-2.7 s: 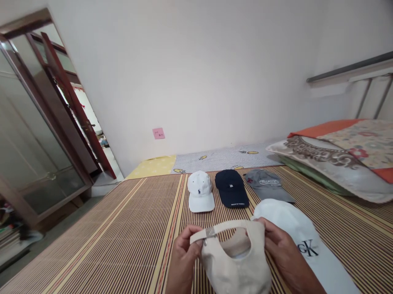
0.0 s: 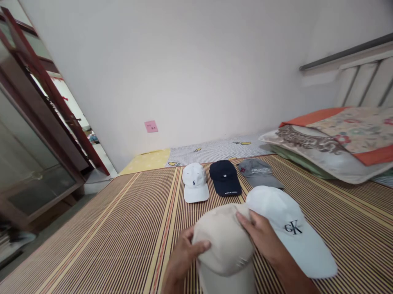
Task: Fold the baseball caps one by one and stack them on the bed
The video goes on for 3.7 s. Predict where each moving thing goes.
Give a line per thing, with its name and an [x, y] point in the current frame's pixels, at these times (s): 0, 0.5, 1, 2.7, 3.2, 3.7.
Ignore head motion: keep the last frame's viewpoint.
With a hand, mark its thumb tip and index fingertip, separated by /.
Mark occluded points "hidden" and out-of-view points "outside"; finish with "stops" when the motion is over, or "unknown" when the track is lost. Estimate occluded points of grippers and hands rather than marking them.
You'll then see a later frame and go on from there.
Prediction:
beige baseball cap: [225, 247] [168, 243] [123, 240] stops
white CK baseball cap: [289, 229] [279, 225] [255, 224] [254, 263] [239, 268] [215, 255]
right hand: [235, 211]/[233, 214] [273, 201]/[283, 192] [262, 208]/[262, 210] [247, 230]/[232, 227] [245, 232]/[230, 226] [232, 242]/[220, 217]

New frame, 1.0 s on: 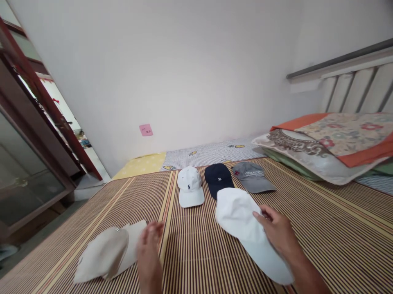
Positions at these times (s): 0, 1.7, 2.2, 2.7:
white CK baseball cap: [249, 229] [243, 271] [230, 276] [208, 263]
right hand: [255, 212]/[255, 214] [239, 236]/[225, 233] [238, 237]/[224, 232] [226, 248]/[215, 222]

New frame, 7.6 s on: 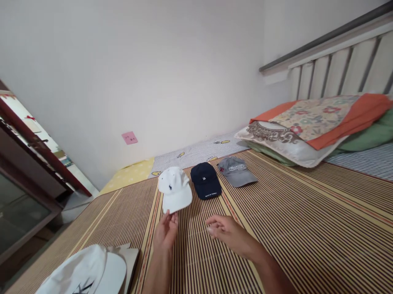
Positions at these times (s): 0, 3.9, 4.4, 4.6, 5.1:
white Polo baseball cap: [174, 189] [182, 272] [203, 245] [168, 225] [134, 226]
right hand: [206, 226]/[204, 222] [193, 255]/[187, 249] [219, 209]/[219, 197] [219, 210]/[217, 201] [215, 219]/[212, 216]

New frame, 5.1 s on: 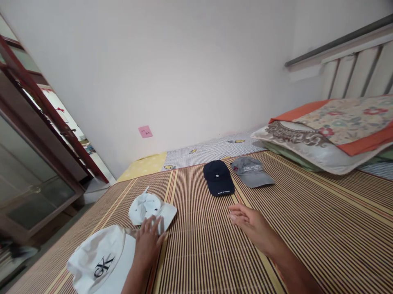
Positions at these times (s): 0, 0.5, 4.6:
white Polo baseball cap: [150, 212] [143, 220] [143, 220]
navy baseball cap: [219, 178] [219, 178] [216, 211]
left hand: [160, 231]/[159, 217] [180, 214]/[180, 211] [196, 235]/[198, 219]
right hand: [231, 214]/[226, 211] [233, 209]/[229, 208] [271, 191]/[265, 187]

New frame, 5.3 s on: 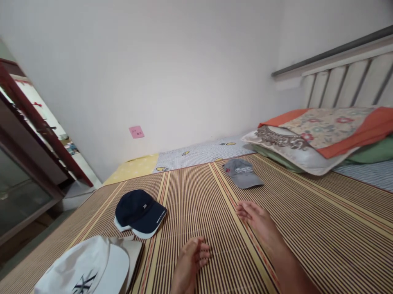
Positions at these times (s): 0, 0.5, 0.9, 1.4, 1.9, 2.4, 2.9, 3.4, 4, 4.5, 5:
gray baseball cap: [242, 173] [242, 173] [238, 174] [182, 216] [194, 238] [208, 265] [210, 240] [206, 250] [200, 259] stops
left hand: [198, 236]/[203, 240] [196, 234]/[200, 238] [196, 233]/[200, 239] [168, 230]/[173, 219] [171, 233]/[179, 238] [190, 234]/[195, 239] [211, 269]/[213, 276] [201, 254]/[202, 256] [197, 248]/[196, 250] [194, 250]/[192, 252] [196, 246]/[195, 254]
right hand: [240, 203]/[239, 204] [254, 181]/[253, 181] [248, 177]/[246, 178] [213, 212]/[216, 216] unknown

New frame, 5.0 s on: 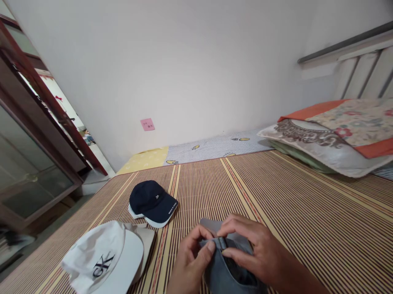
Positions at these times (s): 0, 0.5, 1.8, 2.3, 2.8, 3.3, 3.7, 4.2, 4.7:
gray baseball cap: [229, 261] [226, 264] [230, 263] [231, 262] [229, 262] [229, 261] [227, 253] [214, 241] [230, 224]
left hand: [215, 241]/[213, 249] [217, 245]/[211, 255] [215, 241]/[210, 244] [219, 241]/[212, 237] [222, 242]/[213, 233] [223, 240]/[215, 235] [203, 236]/[200, 233] [178, 221]/[175, 218] [226, 252]/[205, 208]
right hand: [227, 250]/[219, 242] [228, 256]/[219, 249] [227, 242]/[217, 241] [229, 239]/[219, 236] [226, 235]/[222, 235] [224, 228]/[216, 228] [229, 220]/[229, 229] [230, 247]/[220, 229] [244, 203]/[242, 209]

